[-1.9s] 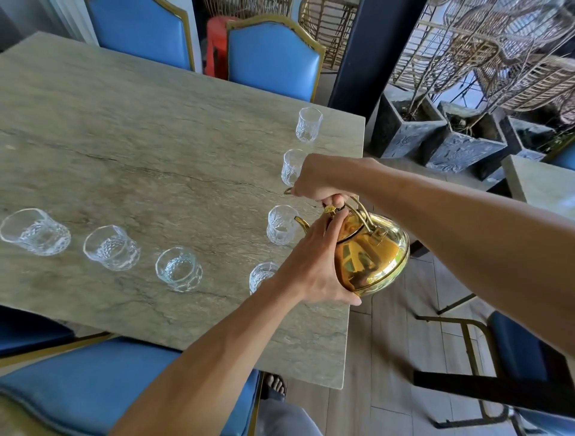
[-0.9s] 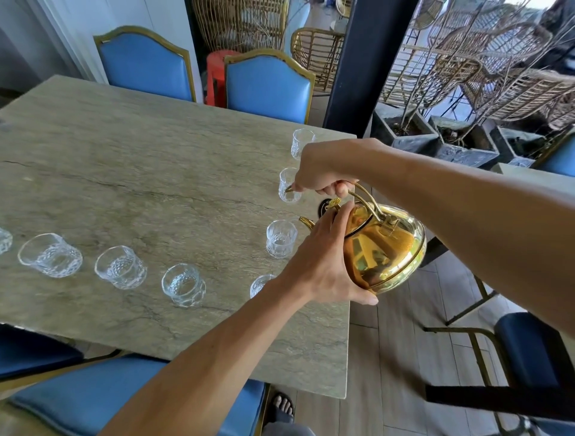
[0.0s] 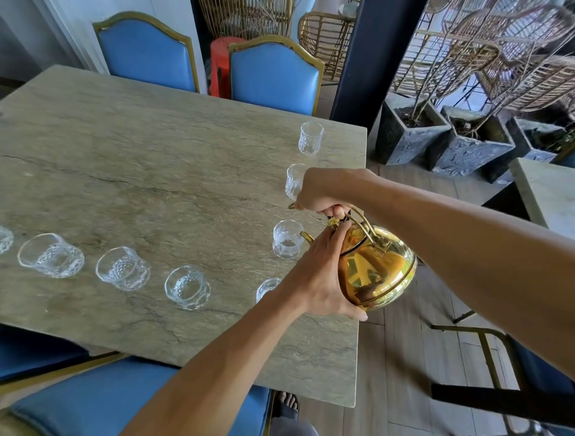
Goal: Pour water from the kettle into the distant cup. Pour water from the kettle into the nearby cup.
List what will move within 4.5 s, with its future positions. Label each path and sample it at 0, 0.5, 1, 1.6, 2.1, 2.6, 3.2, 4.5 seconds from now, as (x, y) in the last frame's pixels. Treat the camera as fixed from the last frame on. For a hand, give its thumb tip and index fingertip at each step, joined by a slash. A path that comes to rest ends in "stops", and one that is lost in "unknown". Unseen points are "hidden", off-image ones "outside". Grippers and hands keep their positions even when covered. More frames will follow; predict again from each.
gold metal kettle: (370, 263) (359, 264) (362, 274) (373, 281) (370, 237) (371, 196) (372, 184) (392, 160)
left hand: (367, 317)/(349, 218) (354, 317)/(342, 224) (351, 326)/(351, 228) (354, 329)/(376, 223) (350, 283)/(375, 192) (363, 241)/(361, 165) (368, 225)/(355, 153) (392, 204)/(371, 133)
right hand: (301, 197)/(317, 209) (298, 202)/(314, 215) (309, 206)/(319, 224) (334, 194)/(336, 198) (340, 156)/(335, 165) (320, 137)/(319, 142) (320, 141)/(330, 147) (321, 117)/(340, 122)

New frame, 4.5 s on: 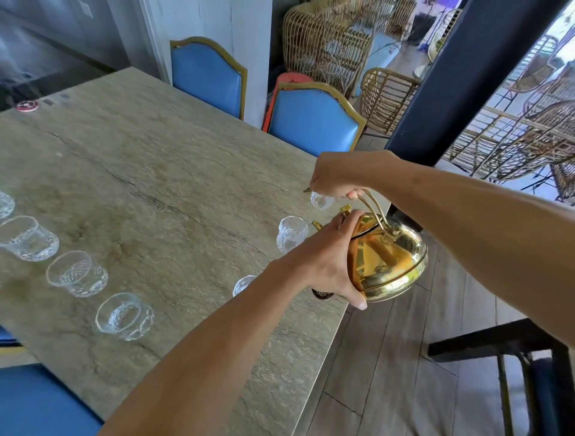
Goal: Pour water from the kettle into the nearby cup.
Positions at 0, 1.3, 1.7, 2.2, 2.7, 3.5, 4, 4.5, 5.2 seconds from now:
gold metal kettle: (379, 254) (368, 259) (366, 263) (359, 267) (353, 274) (384, 252) (382, 223) (381, 211) (385, 200)
left hand: (363, 308)/(365, 215) (352, 308)/(355, 222) (349, 312)/(354, 229) (341, 313)/(352, 232) (331, 319)/(347, 238) (351, 289)/(391, 213) (359, 259)/(381, 191) (365, 248)/(373, 184) (376, 236)/(372, 175)
right hand: (314, 182)/(332, 194) (318, 188)/(328, 203) (317, 196)/(327, 209) (317, 201)/(324, 214) (318, 207)/(321, 219) (372, 175)/(362, 165) (364, 166)/(358, 173) (351, 159)/(356, 166) (345, 153)/(354, 162)

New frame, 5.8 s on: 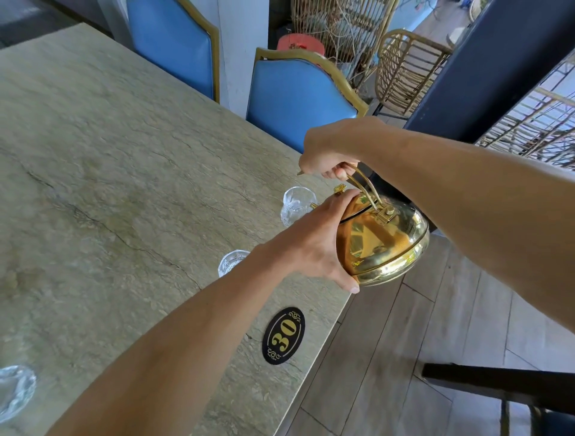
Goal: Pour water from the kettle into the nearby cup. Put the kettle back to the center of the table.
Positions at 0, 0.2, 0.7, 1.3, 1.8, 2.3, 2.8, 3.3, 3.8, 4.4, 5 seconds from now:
gold metal kettle: (376, 238) (376, 235) (387, 230) (396, 230) (384, 233) (372, 234) (374, 237) (372, 246) (365, 263) (355, 336) outside
left hand: (358, 292)/(361, 195) (359, 289)/(360, 192) (367, 287)/(367, 179) (376, 289)/(376, 178) (368, 288)/(367, 188) (356, 285)/(357, 190) (357, 291)/(360, 195) (349, 298)/(358, 205) (330, 310)/(362, 219) (304, 386)/(385, 272) outside
right hand: (314, 162)/(321, 175) (314, 159)/(322, 171) (316, 151)/(327, 164) (320, 145)/(338, 158) (320, 155)/(335, 173) (317, 158)/(329, 174) (311, 164)/(329, 178) (323, 169)/(335, 185) (339, 182)/(327, 178) (337, 239)/(337, 230) outside

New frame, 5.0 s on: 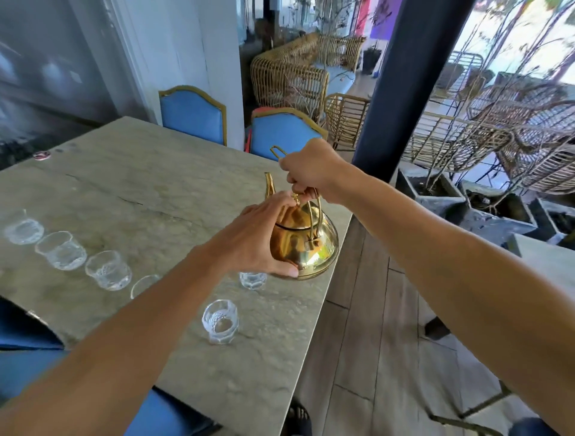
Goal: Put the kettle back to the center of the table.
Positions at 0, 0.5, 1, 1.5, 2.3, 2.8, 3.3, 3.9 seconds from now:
gold metal kettle: (301, 236) (256, 225) (203, 228) (183, 244) (173, 249) (162, 242) (163, 245) (169, 250)
left hand: (299, 277)/(297, 202) (263, 255)/(247, 184) (208, 257)/(204, 193) (187, 271)/(188, 214) (177, 266)/(187, 237) (169, 258)/(181, 233) (166, 261)/(183, 232) (172, 263)/(188, 235)
right hand: (288, 168)/(286, 170) (240, 159)/(236, 160) (198, 176)/(193, 180) (179, 198)/(169, 206) (178, 214)/(165, 220) (167, 207)/(156, 210) (165, 210)/(155, 215) (169, 210)/(165, 210)

